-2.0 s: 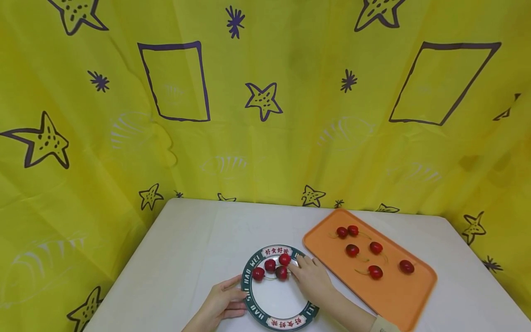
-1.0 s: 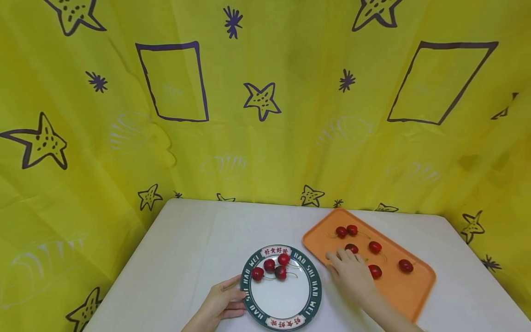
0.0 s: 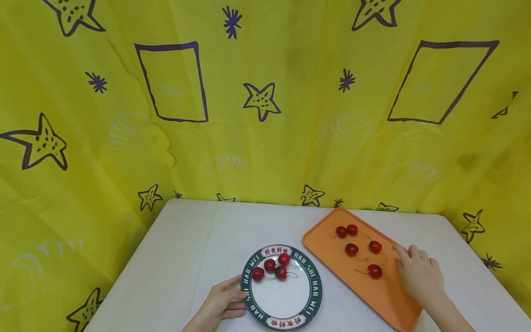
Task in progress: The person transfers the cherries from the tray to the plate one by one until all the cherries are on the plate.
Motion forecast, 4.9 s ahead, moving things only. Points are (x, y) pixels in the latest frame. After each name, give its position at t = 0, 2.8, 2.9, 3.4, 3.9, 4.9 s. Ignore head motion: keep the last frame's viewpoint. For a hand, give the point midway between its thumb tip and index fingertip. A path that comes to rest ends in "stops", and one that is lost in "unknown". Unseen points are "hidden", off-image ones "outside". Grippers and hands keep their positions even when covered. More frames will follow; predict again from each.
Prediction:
dark red cherry: hidden (402, 259) (400, 255) (378, 242) (354, 236) (307, 252)
right hand: (401, 257) (424, 268) (423, 266) (399, 256) (371, 247) (327, 261)

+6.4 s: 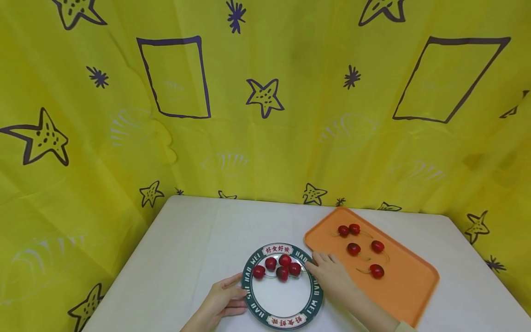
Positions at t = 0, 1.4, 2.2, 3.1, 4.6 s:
right hand: (316, 275) (341, 246) (388, 249) (393, 257) (396, 258)

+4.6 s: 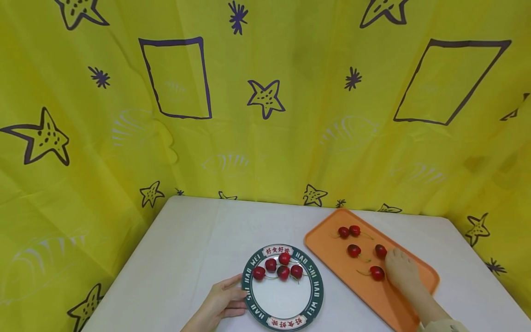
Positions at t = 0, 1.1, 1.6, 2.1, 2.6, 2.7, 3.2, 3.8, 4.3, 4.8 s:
red cherry: (381, 251) (366, 240) (342, 237) (312, 243) (282, 263) (279, 269) (268, 280) (262, 285) (262, 287) (262, 291)
right hand: (396, 260) (384, 252) (360, 249) (333, 256) (300, 268) (295, 273) (283, 283) (276, 289) (277, 291) (279, 292)

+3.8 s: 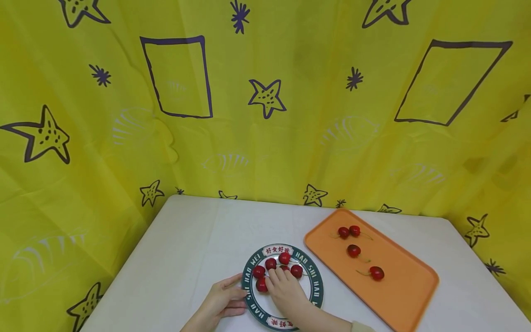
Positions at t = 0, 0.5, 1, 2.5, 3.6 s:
right hand: (276, 288) (276, 290) (279, 292) (361, 253) (363, 258)

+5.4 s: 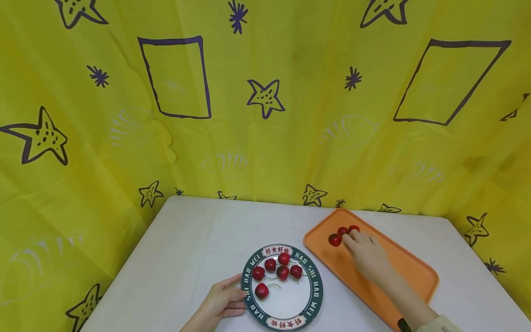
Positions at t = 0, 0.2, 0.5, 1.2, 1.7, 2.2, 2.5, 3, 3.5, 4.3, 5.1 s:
red cherry with dark patch: (334, 240) (325, 241) (310, 246) (281, 268) (273, 276) (272, 279) stops
right hand: (348, 248) (340, 249) (325, 255) (295, 276) (288, 283) (285, 286) (286, 287) (286, 289) (287, 289) (306, 258) (351, 230)

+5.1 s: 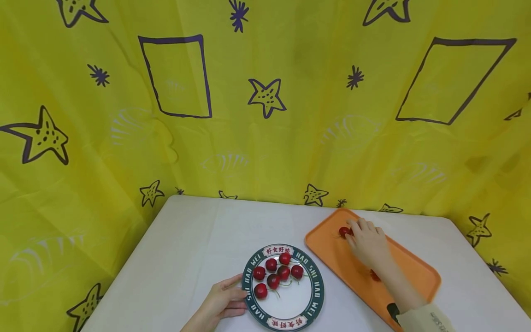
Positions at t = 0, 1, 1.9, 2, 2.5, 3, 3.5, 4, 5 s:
bright red cherry: (355, 231) (355, 231) (357, 232) (357, 232) (354, 225) (334, 226) (311, 247) (297, 270) (291, 282)
right hand: (352, 230) (372, 236) (373, 239) (373, 239) (371, 232) (351, 236) (328, 255) (315, 278) (305, 288)

